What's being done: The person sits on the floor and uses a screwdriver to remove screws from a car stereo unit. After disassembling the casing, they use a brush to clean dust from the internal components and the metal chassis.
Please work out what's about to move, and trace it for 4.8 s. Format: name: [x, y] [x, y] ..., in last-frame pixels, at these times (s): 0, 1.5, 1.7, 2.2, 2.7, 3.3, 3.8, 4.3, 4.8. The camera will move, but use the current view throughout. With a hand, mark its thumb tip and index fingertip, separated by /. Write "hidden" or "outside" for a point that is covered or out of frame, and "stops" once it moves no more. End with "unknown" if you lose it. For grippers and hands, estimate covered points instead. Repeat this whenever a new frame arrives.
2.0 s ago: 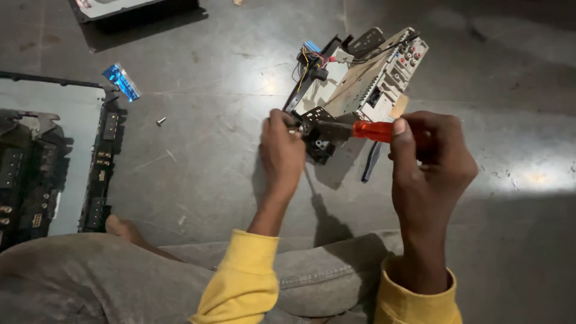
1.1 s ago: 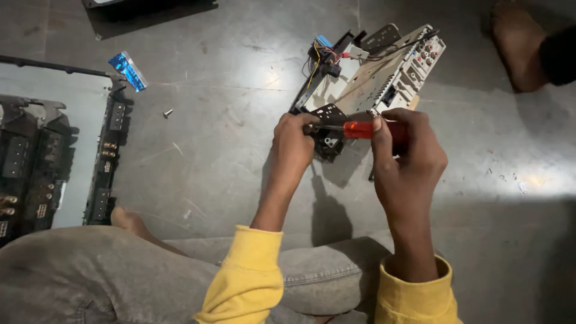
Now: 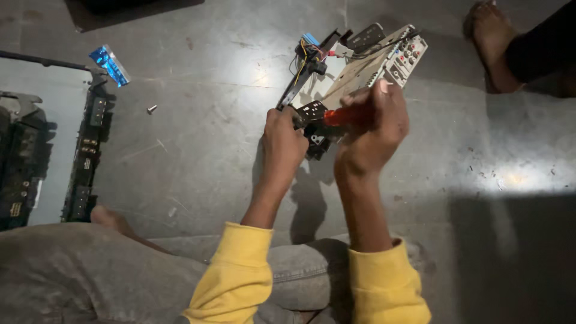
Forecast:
red-handled screwdriver: [342, 117] [336, 122] [340, 121] [344, 121] [343, 121] [338, 119] [336, 127] [334, 128] [340, 121]
right hand: [386, 92]/[368, 95] [361, 94]/[366, 124] [372, 85]/[373, 101] [357, 106]/[372, 100] [352, 112]/[376, 95] [345, 122]/[356, 98] [358, 142]/[353, 122] [343, 128]/[357, 122] [347, 116]/[374, 102]

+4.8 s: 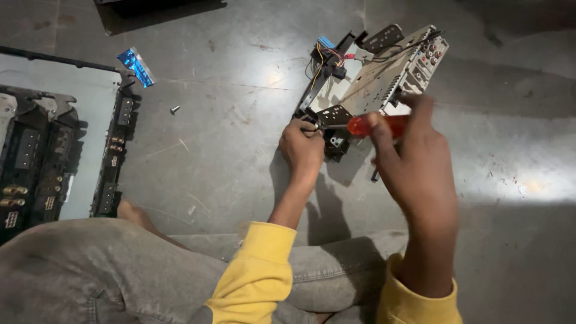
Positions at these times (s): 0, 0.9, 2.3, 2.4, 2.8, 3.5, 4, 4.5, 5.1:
red-handled screwdriver: [363, 126] [358, 134] [370, 118] [371, 118] [358, 125] [366, 119] [360, 117] [357, 121] [346, 120]
right hand: [371, 121]/[397, 108] [369, 138]/[382, 129] [391, 106]/[408, 92] [389, 108]/[408, 90] [366, 122]/[384, 109] [376, 130]/[377, 87] [385, 107]/[388, 94] [414, 108]/[378, 111] [390, 83]/[369, 104]

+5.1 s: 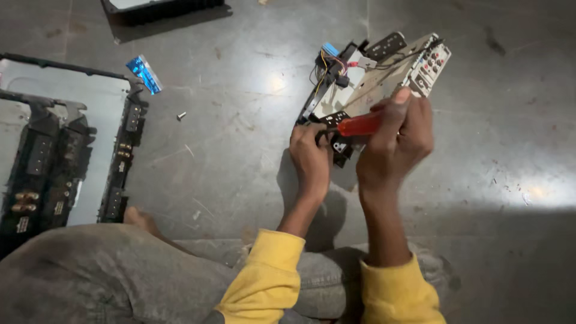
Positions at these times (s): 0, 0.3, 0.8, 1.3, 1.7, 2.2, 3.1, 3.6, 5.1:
red-handled screwdriver: [357, 125] [360, 135] [365, 123] [368, 126] [370, 121] [368, 128] [369, 127] [461, 142] [414, 170]
car stereo unit: [385, 82] [391, 87] [392, 82] [394, 84] [393, 85] [394, 86] [393, 85] [391, 92] [415, 83]
black plastic stereo frame: [322, 86] [325, 87] [326, 85] [328, 82] [327, 84] [327, 85] [327, 85] [335, 142] [335, 142]
left hand: [321, 139]/[323, 125] [325, 141]/[326, 128] [320, 141]/[322, 126] [320, 137]/[322, 124] [322, 141]/[324, 127] [323, 141]/[324, 126] [321, 141]/[324, 125] [320, 119]/[306, 120] [406, 95]/[403, 86]
right hand: [404, 90]/[380, 110] [386, 110]/[394, 128] [380, 109]/[382, 93] [382, 119]/[403, 102] [395, 114]/[413, 100] [389, 113]/[412, 97] [387, 121]/[423, 94] [463, 141]/[470, 125] [420, 112]/[422, 102]

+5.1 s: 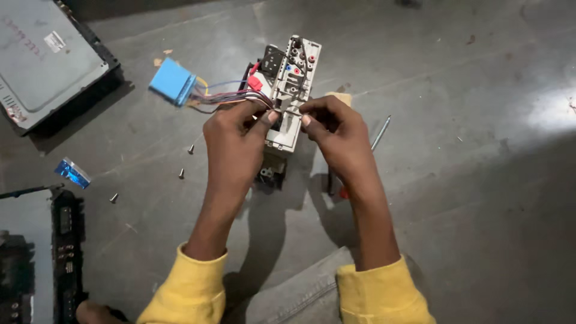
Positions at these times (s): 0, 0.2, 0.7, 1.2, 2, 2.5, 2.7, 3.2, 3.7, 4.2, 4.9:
car stereo unit: [284, 97] [286, 97] [291, 105] [291, 111] [290, 104] [315, 104] [309, 105] [365, 112] [255, 146] [200, 147] [225, 157]
left hand: [273, 115]/[269, 107] [277, 111]/[277, 102] [278, 118]/[282, 93] [289, 120]/[280, 91] [288, 121]/[282, 102] [268, 156]/[252, 148] [275, 150]/[245, 126] [165, 119]/[208, 94] [188, 144]/[207, 112] [169, 141]/[178, 112] [145, 158]/[157, 114]
right hand: [304, 119]/[304, 109] [302, 121]/[307, 107] [306, 129]/[308, 122] [306, 122]/[312, 121] [306, 84]/[317, 107] [333, 99]/[348, 104] [329, 105]/[338, 101] [360, 133]/[347, 123] [325, 132]/[309, 133] [267, 128]/[259, 97] [266, 165]/[276, 140]

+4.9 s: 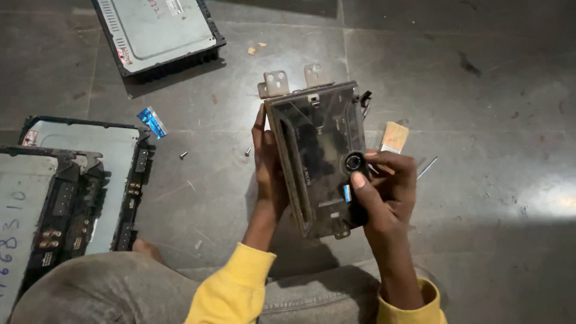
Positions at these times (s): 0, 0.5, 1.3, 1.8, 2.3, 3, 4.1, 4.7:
car stereo unit: [320, 160] [319, 161] [315, 158] [323, 159] [318, 155] [318, 163] [242, 163] [278, 145]
left hand: [260, 143]/[265, 106] [265, 137]/[265, 106] [260, 129]/[274, 118] [267, 128]/[271, 121] [258, 126]/[275, 107] [256, 119]/[266, 106] [233, 132]/[244, 114] [234, 127]/[243, 109]
right hand: [357, 178]/[373, 160] [360, 188]/[380, 141] [334, 216]/[366, 135] [322, 238]/[360, 139] [320, 203]/[363, 140] [308, 226]/[330, 151] [264, 247]/[290, 212] [304, 230]/[332, 177]

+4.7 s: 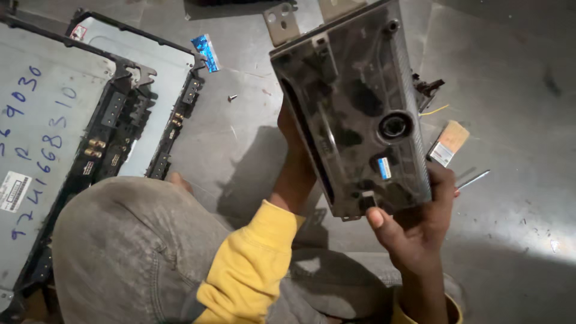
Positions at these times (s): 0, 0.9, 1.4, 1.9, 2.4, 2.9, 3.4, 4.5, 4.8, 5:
car stereo unit: [356, 112] [365, 121] [367, 124] [376, 130] [388, 144] [402, 155] [402, 161] [382, 156] [380, 155] [378, 159]
black-handled paintbrush: [442, 154] [442, 154] [442, 154] [442, 154] [442, 154] [442, 154] [442, 154] [462, 150] outside [539, 199]
left hand: [306, 78]/[313, 61] [312, 80]/[315, 61] [317, 83]/[319, 60] [318, 86]/[326, 54] [339, 88]/[341, 49] [354, 86]/[343, 52] [364, 97]/[365, 97] [367, 92]/[371, 93] [364, 85]/[371, 85] [366, 90]/[359, 79]
right hand: [372, 212]/[412, 163] [427, 192]/[422, 172] [431, 177]/[422, 180] [433, 169]/[425, 184] [426, 167]/[424, 180] [419, 178]/[449, 155] [424, 168]/[440, 145] [458, 159]/[466, 146] outside [530, 181]/[541, 186]

